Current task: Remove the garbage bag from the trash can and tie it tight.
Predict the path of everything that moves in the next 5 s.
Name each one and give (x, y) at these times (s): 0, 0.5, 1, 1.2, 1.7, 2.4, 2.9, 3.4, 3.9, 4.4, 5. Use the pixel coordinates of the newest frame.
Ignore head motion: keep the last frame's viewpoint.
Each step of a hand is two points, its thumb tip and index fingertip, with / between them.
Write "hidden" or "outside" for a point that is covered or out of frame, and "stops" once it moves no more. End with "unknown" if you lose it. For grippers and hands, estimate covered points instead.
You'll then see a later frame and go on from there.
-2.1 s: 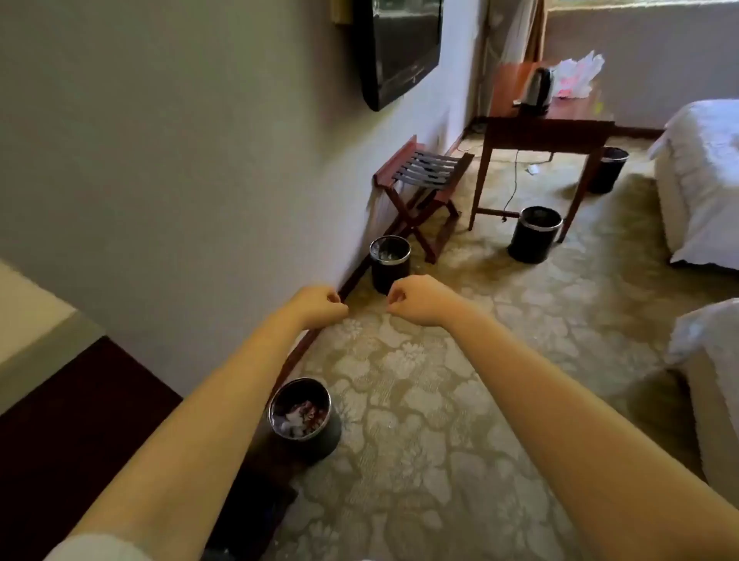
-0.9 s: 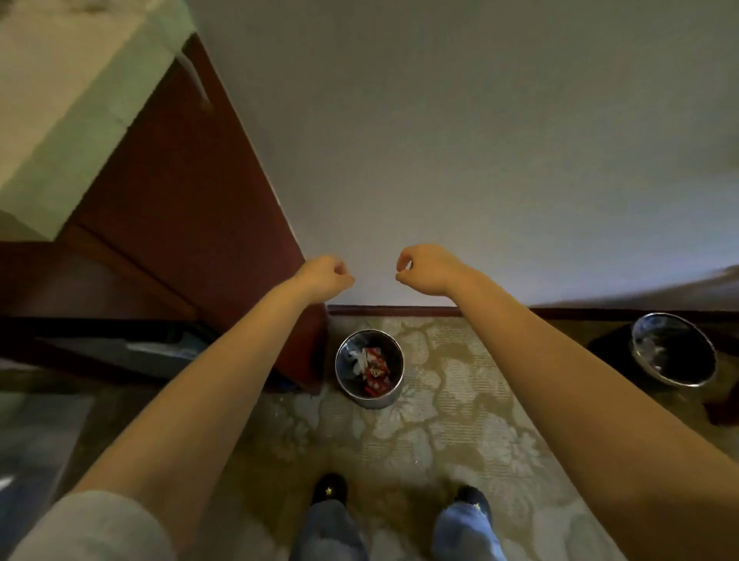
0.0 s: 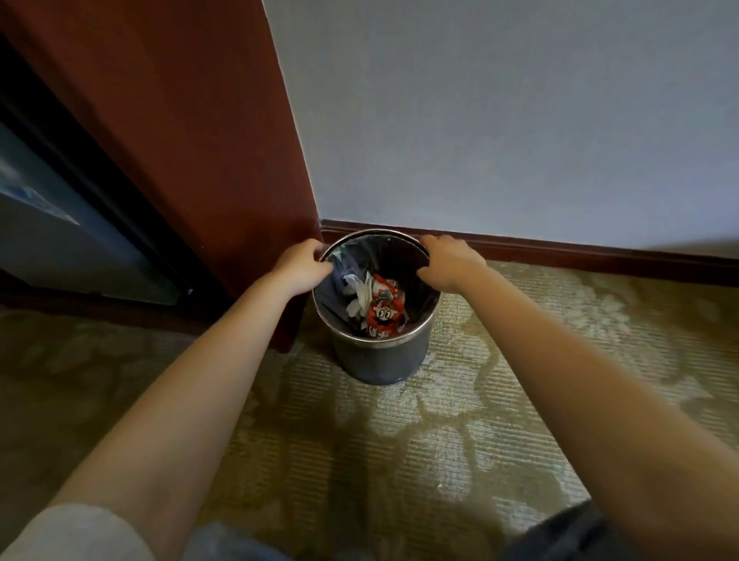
black trash can sleeve with metal rim: (378, 308) (378, 311) (378, 306) (379, 299) (378, 259) (492, 165) (540, 240) (543, 277) stops
clear garbage bag with trash: (376, 295) (376, 295) (376, 295) (376, 295) (376, 295) (376, 295) (376, 295) (376, 295) (376, 295) (377, 309) (371, 317)
left hand: (331, 263)/(323, 245) (330, 304)/(308, 272) (322, 300)/(309, 265) (314, 286)/(306, 251) (293, 218)/(286, 178) (392, 120)/(391, 58) (479, 207)/(480, 169) (492, 258)/(493, 225) (488, 245)/(481, 228) (337, 270)/(333, 256) (352, 335)/(344, 335)
right hand: (419, 272)/(423, 243) (429, 301)/(430, 256) (433, 297)/(433, 260) (435, 281)/(440, 258) (468, 209)/(461, 202) (643, 125)/(646, 87) (640, 232)/(644, 218) (619, 288)/(635, 268) (568, 263)/(575, 249) (397, 263)/(397, 245) (375, 317)/(382, 311)

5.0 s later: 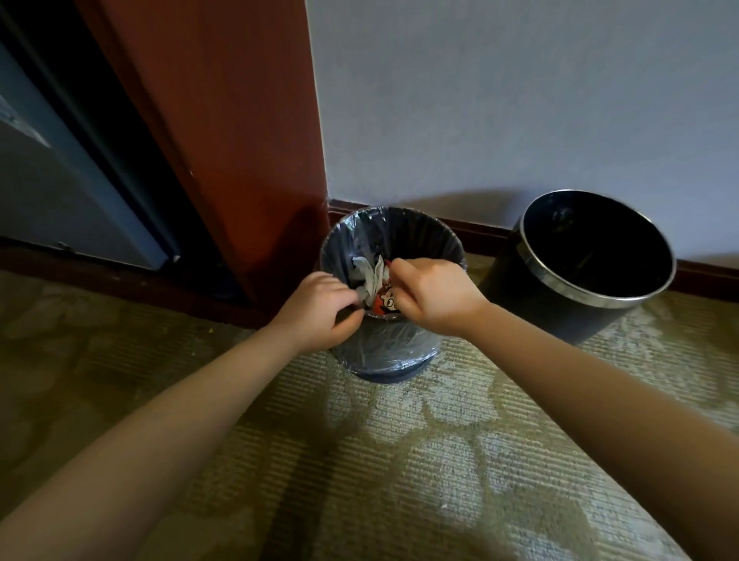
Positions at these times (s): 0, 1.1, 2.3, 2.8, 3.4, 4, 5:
clear garbage bag with trash: (383, 295) (387, 283) (379, 273) (386, 266) (392, 269) (390, 271) (379, 273)
left hand: (361, 309)/(350, 312) (346, 247)/(334, 255) (350, 253)/(353, 263) (357, 206)/(334, 248) (334, 224)/(301, 220) (322, 248)/(314, 252) (317, 244)/(319, 266)
right hand: (392, 289)/(400, 283) (391, 305)/(404, 279) (388, 297)/(403, 256) (429, 245)/(442, 258) (441, 221)/(459, 217) (460, 235)/(461, 240) (398, 252)/(396, 256)

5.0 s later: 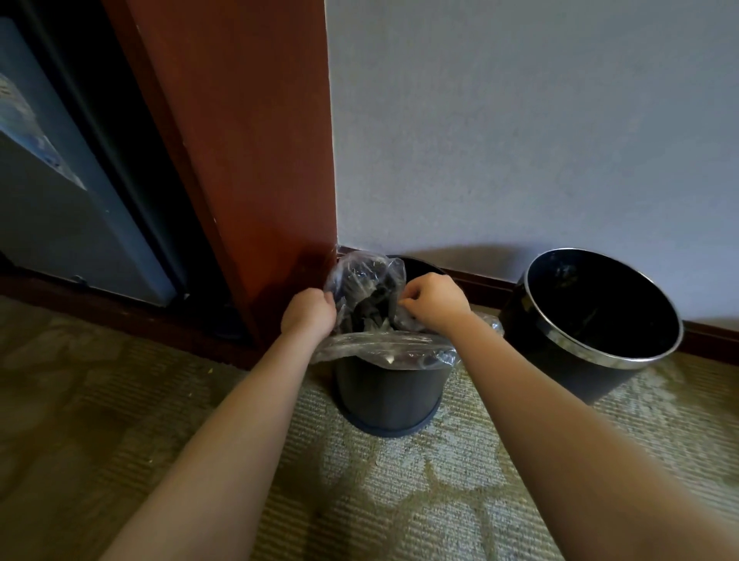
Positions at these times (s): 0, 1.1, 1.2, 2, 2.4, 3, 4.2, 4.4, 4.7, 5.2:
clear garbage bag with trash: (385, 320) (373, 307) (376, 303) (400, 303) (404, 315) (409, 310) (402, 307) (405, 308) (391, 317) (386, 320)
left hand: (325, 289)/(326, 310) (308, 230)/(317, 236) (319, 237)/(321, 241) (368, 231)/(344, 187) (390, 253)/(382, 268) (458, 311)/(432, 281) (363, 287)/(315, 213) (370, 311)/(357, 269) (327, 313)/(331, 305) (331, 231)/(331, 218)
right hand: (404, 300)/(402, 304) (398, 263)/(390, 267) (416, 220)/(409, 220) (435, 237)/(439, 241) (418, 235)/(427, 223) (468, 244)/(473, 244) (430, 279)/(440, 259) (395, 286)/(390, 235) (420, 290)/(413, 290) (356, 329)/(352, 294)

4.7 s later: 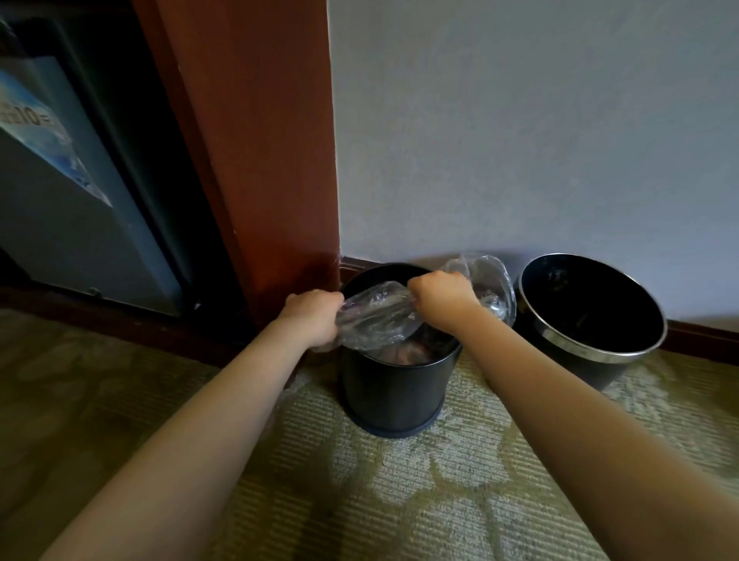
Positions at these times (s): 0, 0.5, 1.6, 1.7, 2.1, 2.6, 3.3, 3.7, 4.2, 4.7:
left hand: (336, 317)/(339, 309) (339, 240)/(339, 228) (370, 218)/(373, 227) (367, 214)/(361, 217) (423, 290)/(416, 261) (400, 240)/(392, 248) (343, 282)/(339, 282) (372, 272)/(371, 272) (385, 292)/(381, 281) (391, 283)/(409, 291)
right hand: (422, 293)/(415, 293) (364, 329)/(359, 298) (355, 304)/(370, 294) (369, 283)/(382, 287) (391, 262)/(397, 261) (426, 310)/(434, 279) (450, 250)/(460, 255) (398, 324)/(403, 317) (403, 269)/(407, 273) (431, 278)/(432, 295)

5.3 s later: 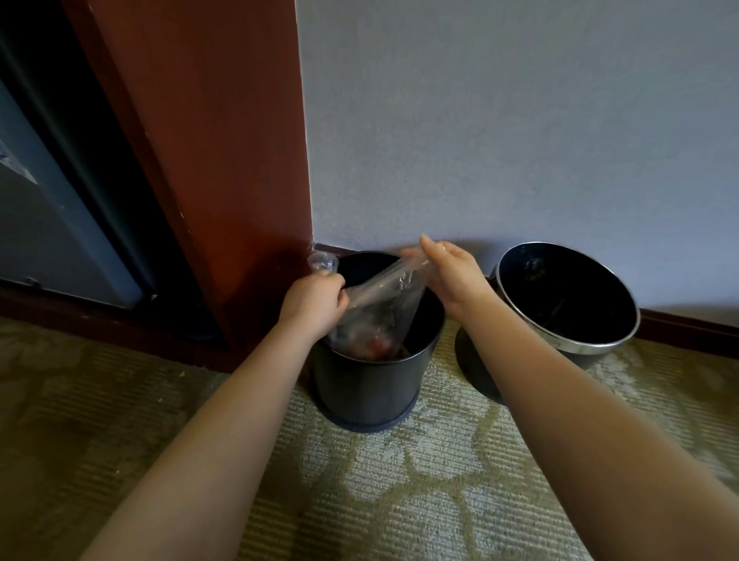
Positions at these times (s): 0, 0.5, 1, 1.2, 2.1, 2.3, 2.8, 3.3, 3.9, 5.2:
clear garbage bag with trash: (375, 317) (369, 328) (381, 319) (382, 320) (373, 315) (371, 316) (360, 317) (363, 315) (368, 316) (360, 309)
left hand: (342, 285)/(341, 281) (340, 270)/(349, 265) (405, 285)/(391, 260) (398, 275)/(397, 275) (386, 289)/(385, 294) (385, 291)/(387, 291) (368, 262)/(372, 259) (361, 254)/(359, 261) (382, 303)/(379, 282) (361, 247)/(356, 244)
right hand: (416, 235)/(415, 257) (402, 327)/(391, 318) (389, 250)/(393, 256) (366, 249)/(368, 249) (403, 273)/(388, 253) (397, 304)/(379, 291) (382, 278)/(382, 290) (379, 296)/(377, 297) (387, 309)/(369, 273) (368, 291)/(373, 294)

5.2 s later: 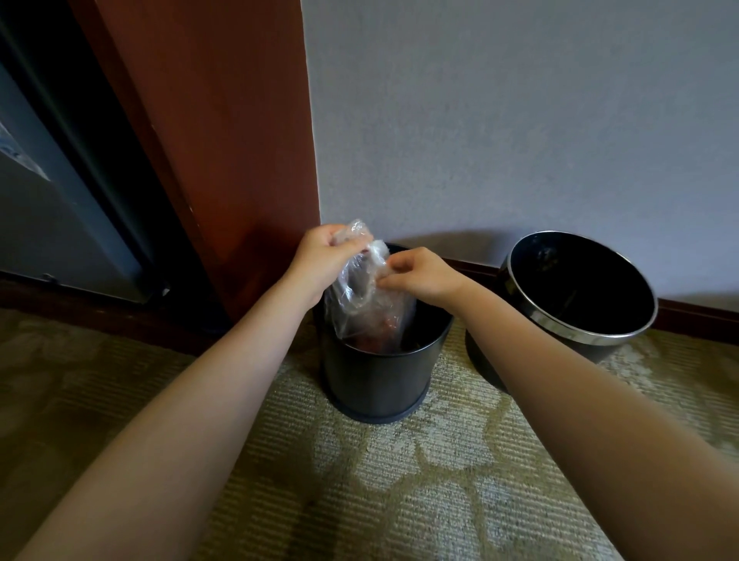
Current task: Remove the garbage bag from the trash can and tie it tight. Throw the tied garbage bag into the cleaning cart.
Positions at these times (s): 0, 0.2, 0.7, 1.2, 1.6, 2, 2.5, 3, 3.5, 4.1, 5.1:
clear garbage bag with trash: (369, 301) (371, 300) (373, 300) (369, 307) (357, 303) (367, 300) (294, 254) (196, 380) (258, 389) stops
left hand: (370, 239)/(364, 235) (375, 238)/(371, 231) (350, 249)/(337, 265) (290, 267)/(291, 275) (318, 246)/(322, 247) (311, 257)/(298, 206) (257, 201)/(239, 190) (193, 309)/(176, 299) (226, 340)/(221, 327) (262, 361)/(246, 364) outside
right hand: (377, 283)/(382, 286) (398, 252)/(389, 234) (408, 244)/(416, 256) (438, 263)/(443, 269) (361, 317)/(364, 266) (368, 265)/(367, 251) (298, 185)/(278, 146) (232, 292)/(219, 289) (267, 326)/(253, 314) (266, 316)/(253, 308) outside

